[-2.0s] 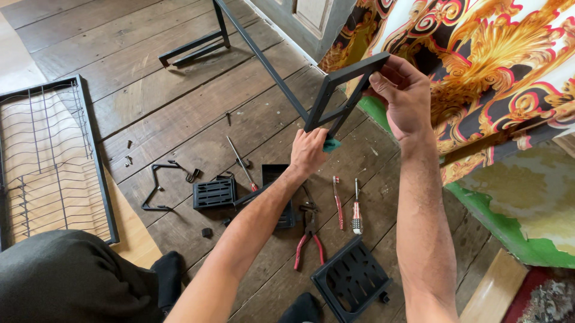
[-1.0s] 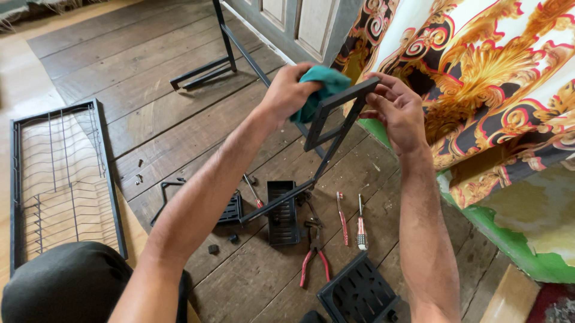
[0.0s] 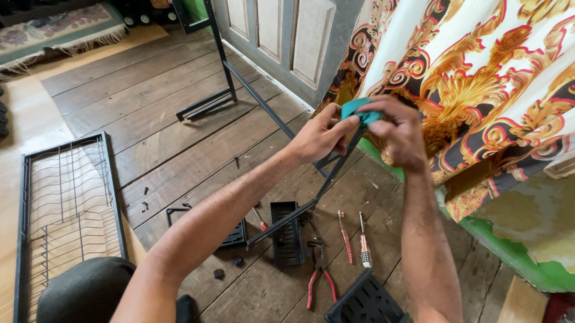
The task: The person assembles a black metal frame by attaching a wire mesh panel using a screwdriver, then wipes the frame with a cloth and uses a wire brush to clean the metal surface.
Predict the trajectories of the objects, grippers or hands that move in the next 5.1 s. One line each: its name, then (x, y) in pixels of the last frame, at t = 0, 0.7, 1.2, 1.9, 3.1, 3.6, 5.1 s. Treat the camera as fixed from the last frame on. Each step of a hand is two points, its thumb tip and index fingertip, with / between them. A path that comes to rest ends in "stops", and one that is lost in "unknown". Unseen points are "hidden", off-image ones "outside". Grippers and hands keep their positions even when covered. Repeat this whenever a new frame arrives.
black metal rack frame: (286, 128) (289, 131) (286, 128) (282, 124) (281, 90) (286, 64) (288, 70)
teal cloth: (361, 111) (370, 103) (344, 142) (326, 166) (314, 79) (311, 120) (312, 113)
left hand: (354, 119)/(348, 122) (351, 115)/(342, 142) (335, 114)/(331, 143) (330, 128)/(326, 135) (295, 174)/(286, 176) (291, 142)/(281, 147) (273, 106)/(264, 120)
right hand: (375, 124)/(367, 115) (396, 90)/(383, 102) (365, 131)/(348, 132) (327, 159)/(329, 158) (304, 99)/(313, 74) (300, 138)/(308, 116) (292, 113)/(312, 97)

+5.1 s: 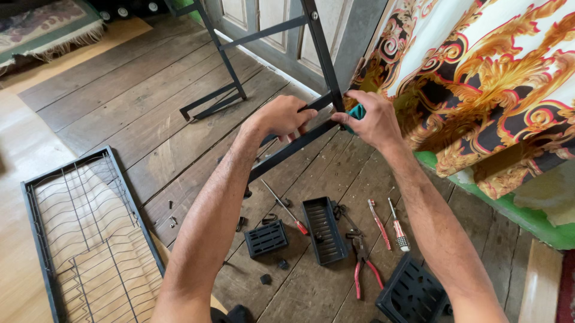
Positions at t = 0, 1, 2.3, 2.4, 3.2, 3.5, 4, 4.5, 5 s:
black metal rack frame: (327, 72) (328, 93) (324, 90) (324, 90) (325, 83) stops
teal cloth: (354, 115) (348, 120) (343, 121) (347, 117) (338, 109) (333, 109) (330, 118) (329, 120) (337, 114)
left hand: (314, 112)/(303, 127) (310, 118)/(300, 129) (305, 121)/(295, 133) (306, 120)/(296, 132) (311, 126)/(301, 135) (314, 127)/(303, 137) (314, 115)/(300, 141) (317, 101)/(301, 139) (318, 100)/(301, 140)
right hand: (334, 118)/(351, 97) (338, 107)/(344, 103) (350, 119)/(344, 114) (346, 111)/(342, 104) (329, 125)/(321, 107) (329, 115)/(323, 107) (325, 117)/(321, 109) (319, 119)/(326, 113) (329, 120)/(326, 101)

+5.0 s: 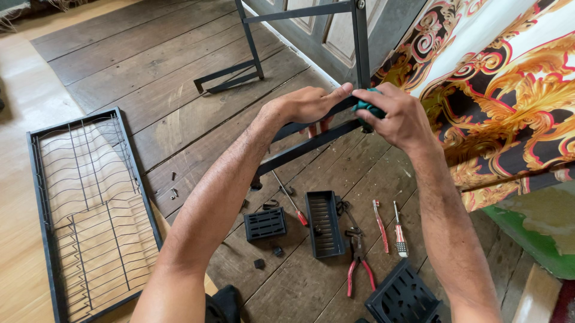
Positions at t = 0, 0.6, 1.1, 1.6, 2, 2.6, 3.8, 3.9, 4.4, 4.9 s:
black metal rack frame: (363, 70) (363, 70) (366, 70) (337, 116) (337, 114) (333, 112) (323, 115) (323, 116) (322, 118) (336, 112)
teal cloth: (367, 106) (360, 113) (354, 118) (350, 114) (361, 110) (357, 110) (361, 108) (360, 108) (362, 107) (363, 104)
left hand: (349, 88)/(322, 128) (352, 95)/(337, 117) (340, 126)/(330, 123) (339, 108)/(325, 108) (326, 134)/(326, 114) (318, 126)/(305, 120) (305, 137)/(287, 131) (308, 136)/(294, 132) (315, 106)/(319, 125) (326, 113)/(319, 134)
right hand: (357, 112)/(357, 90) (345, 112)/(349, 107) (352, 108)/(342, 96) (345, 105)/(343, 92) (347, 118)/(344, 100) (348, 113)/(344, 97) (352, 110)/(348, 95) (351, 111)/(349, 95) (355, 111)/(351, 95) (345, 114)/(358, 89)

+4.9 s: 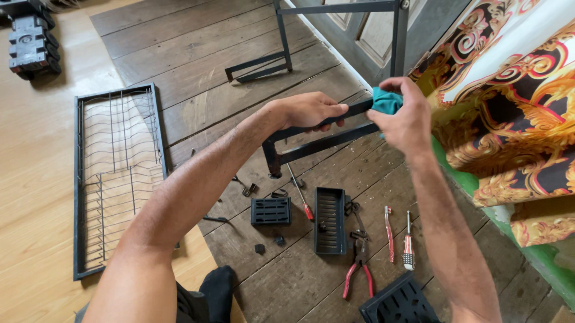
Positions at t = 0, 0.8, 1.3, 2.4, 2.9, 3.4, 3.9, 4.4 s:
black metal rack frame: (358, 108) (339, 108) (310, 106) (296, 105) (335, 98) (332, 97) stops
teal cloth: (386, 101) (379, 86) (334, 85) (317, 92) (299, 121) (284, 124) (283, 123) (324, 120)
left hand: (348, 107)/(338, 128) (339, 79)/(329, 123) (328, 68)/(321, 109) (310, 74)/(302, 108) (319, 95)/(312, 107) (318, 92)/(312, 102) (316, 89)/(311, 102) (316, 87)/(309, 104)
right hand: (367, 110)/(383, 86) (363, 100)/(365, 88) (334, 112)/(333, 99) (314, 104)/(312, 97) (291, 144)/(286, 140) (277, 154)/(270, 146) (275, 151)/(269, 146) (315, 141)/(312, 114)

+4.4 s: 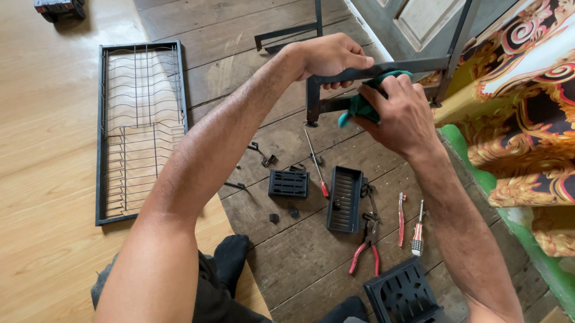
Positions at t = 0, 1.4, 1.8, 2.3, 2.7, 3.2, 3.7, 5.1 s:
black metal rack frame: (386, 68) (401, 69) (410, 63) (414, 82) (410, 103) (415, 117) (414, 119) (430, 108)
teal cloth: (370, 97) (401, 94) (405, 92) (420, 102) (430, 125) (397, 200) (393, 209) (393, 209)
red toothbrush: (402, 220) (402, 220) (402, 220) (402, 220) (402, 220) (402, 220) (402, 214) (487, 124)
left hand: (371, 60)/(358, 78) (338, 122)/(346, 107) (347, 116)/(352, 100) (356, 122)/(357, 115) (363, 127)/(372, 130) (371, 143)/(376, 142) (370, 148)/(376, 145) (377, 136)/(383, 140)
right hand: (359, 117)/(363, 88) (393, 107)/(382, 92) (393, 105)/(386, 90) (394, 121)/(388, 106) (399, 153)/(400, 128) (387, 212)/(387, 200) (400, 211)/(407, 207) (478, 123)/(473, 123)

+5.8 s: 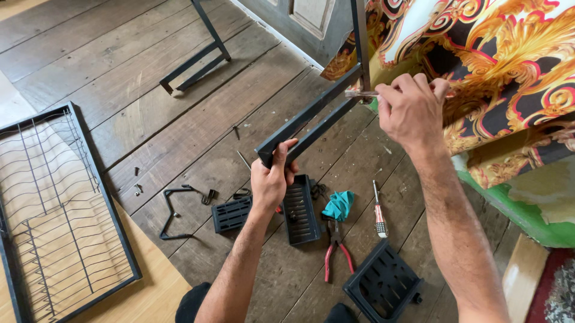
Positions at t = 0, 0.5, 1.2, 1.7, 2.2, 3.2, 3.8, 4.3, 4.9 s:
black metal rack frame: (323, 99) (324, 100) (325, 100) (323, 95) (322, 94) (321, 95) (319, 86) stops
red toothbrush: (386, 94) (396, 86) (390, 88) (401, 82) (379, 87) (385, 85) (386, 107) (374, 114) (374, 105)
left hand: (283, 145)/(297, 142) (285, 146)/(298, 142) (288, 148)/(300, 143) (279, 143)/(294, 141) (278, 141)/(294, 139) (276, 142)/(292, 139) (270, 139)/(287, 136) stops
right hand: (383, 95)/(385, 94) (390, 89)/(389, 88) (385, 91)/(385, 89) (398, 84)/(399, 81) (378, 88)/(376, 86) (367, 76)/(363, 77) (391, 94)/(377, 98) (365, 116)/(361, 121) (367, 110)/(361, 118)

